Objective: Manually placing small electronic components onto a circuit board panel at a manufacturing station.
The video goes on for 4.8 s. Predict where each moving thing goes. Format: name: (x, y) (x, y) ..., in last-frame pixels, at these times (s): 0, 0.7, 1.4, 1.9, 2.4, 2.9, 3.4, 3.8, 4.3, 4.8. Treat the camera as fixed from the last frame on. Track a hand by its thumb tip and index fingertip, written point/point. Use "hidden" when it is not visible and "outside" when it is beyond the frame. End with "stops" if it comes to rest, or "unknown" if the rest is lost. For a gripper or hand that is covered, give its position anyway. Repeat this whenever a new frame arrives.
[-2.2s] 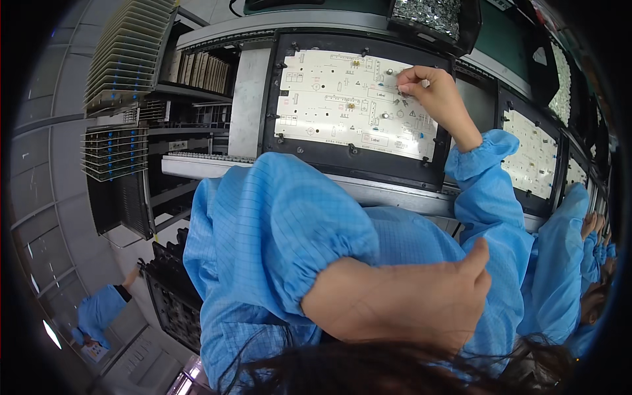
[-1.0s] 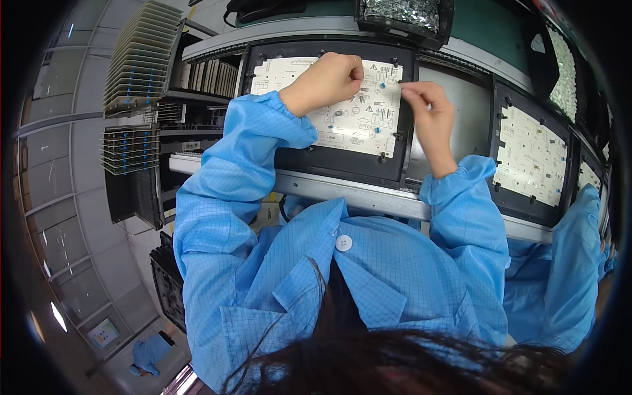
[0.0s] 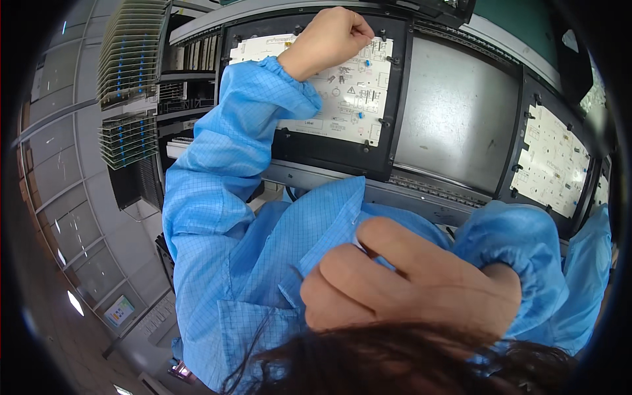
left hand: (367, 37)/(366, 34) (369, 43)/(367, 38) (359, 44)/(355, 37) (347, 73)/(347, 66) (339, 80)/(345, 64) (301, 71)/(300, 69) (309, 57)/(316, 54) (371, 43)/(374, 38) (375, 43)/(375, 42) (367, 44)/(366, 38)

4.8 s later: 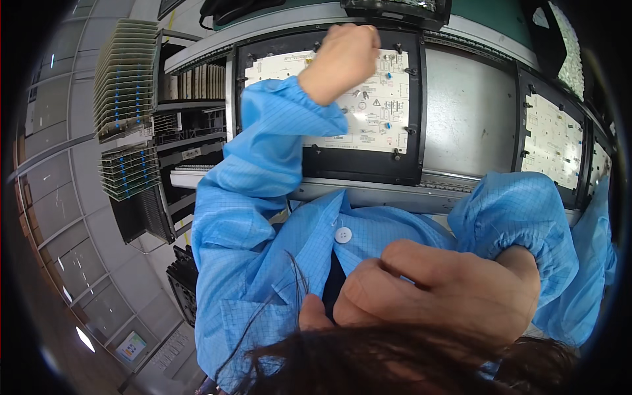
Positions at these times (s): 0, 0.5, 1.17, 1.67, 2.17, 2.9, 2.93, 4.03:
left hand: (375, 54)/(372, 49) (363, 64)/(361, 58) (352, 111)/(355, 105) (359, 109)/(359, 105) (367, 107)/(367, 104) (341, 95)/(342, 87) (344, 95)/(345, 88) (316, 98)/(317, 94)
right hand: (366, 326)/(390, 312) (370, 320)/(395, 317) (387, 197)/(396, 190) (424, 75)/(416, 73) (452, 77)/(442, 71) (412, 62)/(408, 60) (405, 59)/(403, 57) (360, 91)/(367, 87)

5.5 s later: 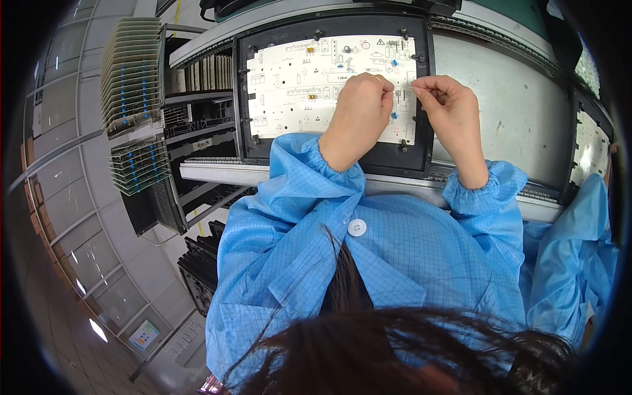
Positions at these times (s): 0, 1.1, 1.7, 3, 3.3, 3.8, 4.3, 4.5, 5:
black carrier tray with white circuit board: (332, 91) (332, 91) (332, 91) (332, 91) (350, 92) (391, 95) (501, 87) stops
black carrier tray: hidden hidden hidden hidden hidden hidden hidden (173, 292) (224, 293)
left hand: (389, 94)/(387, 89) (355, 71)/(352, 63) (354, 67)/(362, 59) (241, 123)/(242, 121) (246, 128)/(251, 112) (251, 125)/(261, 116) (232, 138)/(224, 114) (172, 253)/(159, 255) (226, 322)/(240, 325)
right hand: (418, 91)/(415, 85) (417, 90)/(421, 83) (371, 67)/(377, 61) (435, 95)/(437, 88) (431, 96)/(426, 85) (447, 117)/(454, 103) (240, 131)/(236, 119) (202, 178)/(201, 169) (215, 285)/(212, 272)

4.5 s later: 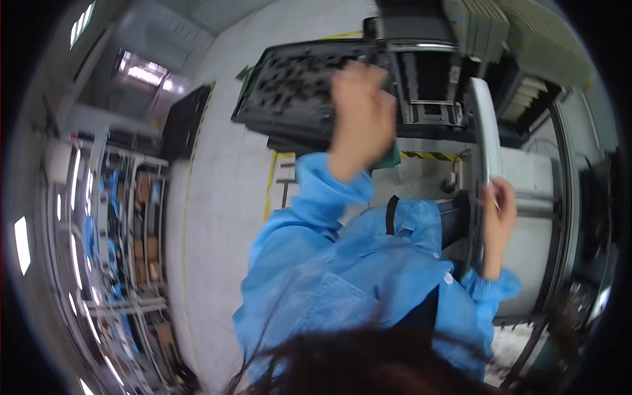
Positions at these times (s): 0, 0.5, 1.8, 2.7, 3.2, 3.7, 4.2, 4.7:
black carrier tray: (308, 87) (284, 131) (508, 276) (493, 286) stops
white circuit board panel with green underside: hidden hidden hidden (449, 35) (497, 71) (550, 321) (517, 298) (515, 300)
left hand: (386, 100)/(384, 76) (228, 126)/(224, 138) (521, 207)/(504, 190) (460, 42)/(446, 14) (503, 153)/(482, 106) unknown
right hand: (488, 186)/(492, 178) (315, 141)/(330, 131) (495, 330)/(498, 327) (494, 364)/(504, 372) (467, 314)/(553, 288) (556, 367)/(568, 346) (527, 342)/(530, 333) (515, 349)/(527, 340)

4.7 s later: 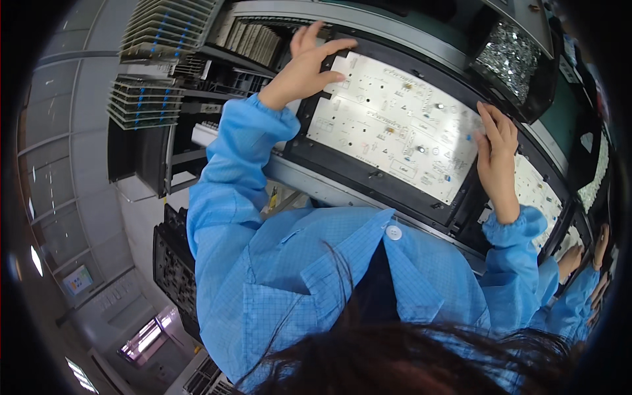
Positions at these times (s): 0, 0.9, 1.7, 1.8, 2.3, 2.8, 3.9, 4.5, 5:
left hand: (341, 77)/(355, 49) (359, 56)/(357, 43) (336, 69)/(344, 56) (331, 77)/(340, 65) (330, 68)/(333, 61) (299, 122)/(306, 104) (314, 146)/(319, 136) (313, 120)/(320, 92) (299, 119)/(296, 95)
right hand: (482, 133)/(476, 110) (487, 124)/(491, 124) (425, 85)/(424, 76) (428, 85)/(426, 76) (484, 148)/(485, 139) (487, 175)/(486, 164) (453, 193)/(457, 197) (410, 146)/(420, 136) (500, 67)/(500, 63)

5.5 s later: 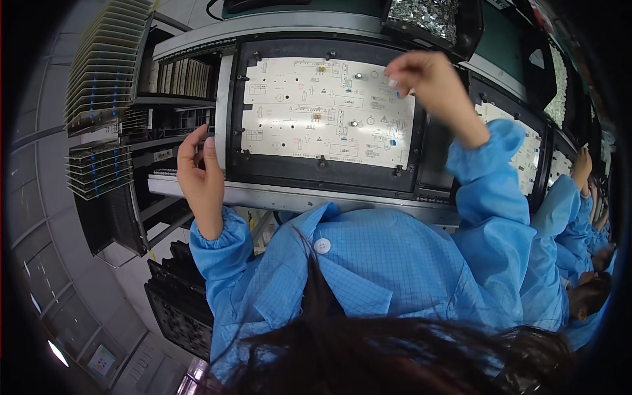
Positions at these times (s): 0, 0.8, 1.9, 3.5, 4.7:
pinch of small silver metal components: (393, 83) (386, 115) stops
left hand: (212, 139)/(206, 126) (360, 111)/(362, 107) (337, 108)/(333, 108) (306, 110)/(303, 105) (363, 118)/(380, 99)
right hand: (396, 72)/(389, 68) (422, 132)/(420, 127) (406, 147)/(407, 135) (410, 140)/(404, 134) (409, 118)/(407, 107)

